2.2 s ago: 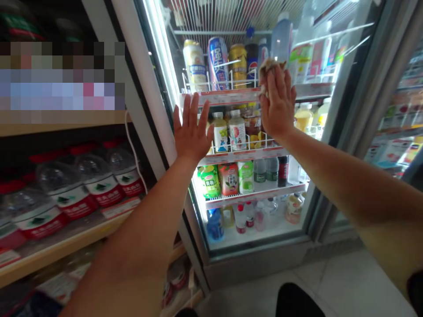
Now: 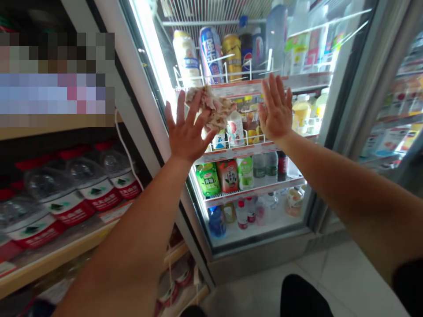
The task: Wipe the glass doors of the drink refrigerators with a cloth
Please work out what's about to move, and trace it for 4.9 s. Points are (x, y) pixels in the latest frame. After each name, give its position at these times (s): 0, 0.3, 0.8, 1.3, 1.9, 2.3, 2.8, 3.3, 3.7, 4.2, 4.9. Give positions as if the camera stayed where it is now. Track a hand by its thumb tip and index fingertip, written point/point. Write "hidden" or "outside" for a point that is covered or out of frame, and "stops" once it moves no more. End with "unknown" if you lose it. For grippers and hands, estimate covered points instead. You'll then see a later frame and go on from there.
crumpled beige cloth: (210, 107) (218, 136) (216, 122) (225, 113) (240, 135) (242, 138) (239, 133) (236, 114) (241, 128) (232, 121) (220, 103)
left hand: (217, 131)/(210, 110) (214, 144)/(218, 134) (224, 133)/(235, 115) (230, 124)/(245, 106) (241, 142)/(258, 135) (244, 147)/(258, 143) (239, 143)/(257, 139) (235, 128)/(252, 119) (237, 139)/(256, 133) (228, 135)/(248, 126) (224, 121)/(238, 102)

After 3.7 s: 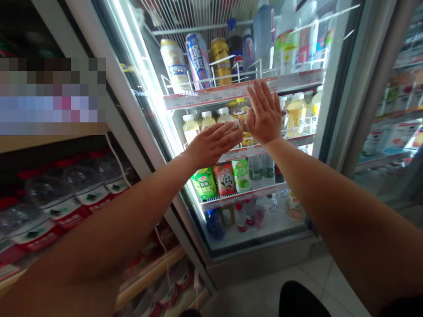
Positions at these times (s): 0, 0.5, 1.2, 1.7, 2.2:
crumpled beige cloth: (228, 133) (218, 127) (204, 109) (197, 85) (187, 89)
left hand: (225, 143)/(243, 138) (216, 140)/(234, 130) (210, 126)/(222, 108) (210, 104)/(213, 76) (195, 111)/(178, 64)
right hand: (250, 113)/(247, 89) (250, 113)/(246, 88) (250, 113)/(247, 86) (245, 116)/(241, 89) (195, 116)/(174, 92)

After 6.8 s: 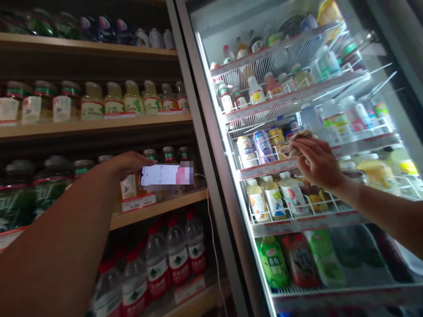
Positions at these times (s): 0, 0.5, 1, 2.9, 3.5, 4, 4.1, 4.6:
crumpled beige cloth: (297, 144) (299, 143) (298, 144) (299, 145) (298, 143) (346, 170) (343, 187) (327, 208)
right hand: (300, 157)/(291, 142) (300, 158)/(292, 142) (300, 158)/(292, 142) (300, 158)/(291, 143) (294, 161)/(288, 150) (349, 187)/(334, 168) (349, 206)/(336, 187) (325, 223)/(314, 206)

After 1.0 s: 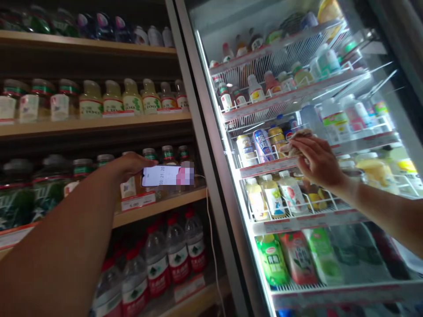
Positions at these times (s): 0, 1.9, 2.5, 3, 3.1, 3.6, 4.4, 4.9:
crumpled beige cloth: (297, 143) (298, 144) (297, 142) (345, 169) (343, 185) (326, 207) (329, 194) (323, 225)
right hand: (300, 156)/(292, 141) (299, 157)/(291, 141) (294, 160)/(288, 148) (348, 185)/(333, 166) (347, 204)/(335, 185) (324, 222)/(313, 204) (325, 209)/(325, 187) (329, 237)/(314, 216)

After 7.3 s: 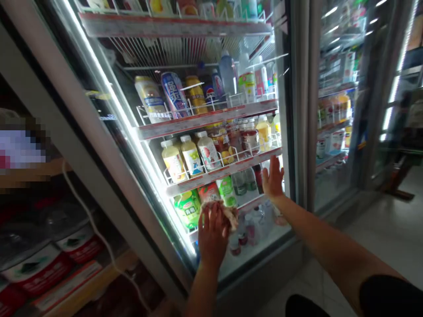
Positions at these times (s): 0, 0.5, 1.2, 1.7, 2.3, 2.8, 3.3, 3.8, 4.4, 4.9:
crumpled beige cloth: (219, 211) (187, 182) (179, 210) (196, 190) (230, 199) (231, 196) (238, 194) (237, 188) (240, 197) (223, 195)
left hand: (225, 223)/(221, 208) (207, 184)/(186, 171) (201, 216)/(186, 203) (218, 198)/(202, 185) (239, 203)/(240, 188) (246, 202)/(244, 187) (247, 200)/(252, 185) (246, 197)/(249, 181) (249, 206)/(255, 193) (234, 204)/(240, 189)

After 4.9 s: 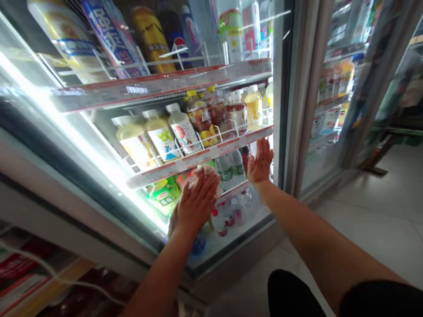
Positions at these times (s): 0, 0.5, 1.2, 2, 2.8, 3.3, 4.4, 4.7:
crumpled beige cloth: (200, 185) (186, 196) (122, 170) (182, 209) (145, 180) (154, 181) (182, 201) (144, 178)
left hand: (213, 194)/(219, 177) (200, 204)/(203, 188) (165, 185)/(142, 164) (192, 217)/(199, 202) (180, 191)/(165, 172) (185, 193)/(171, 174) (193, 212)/(193, 193) (177, 194)/(164, 175)

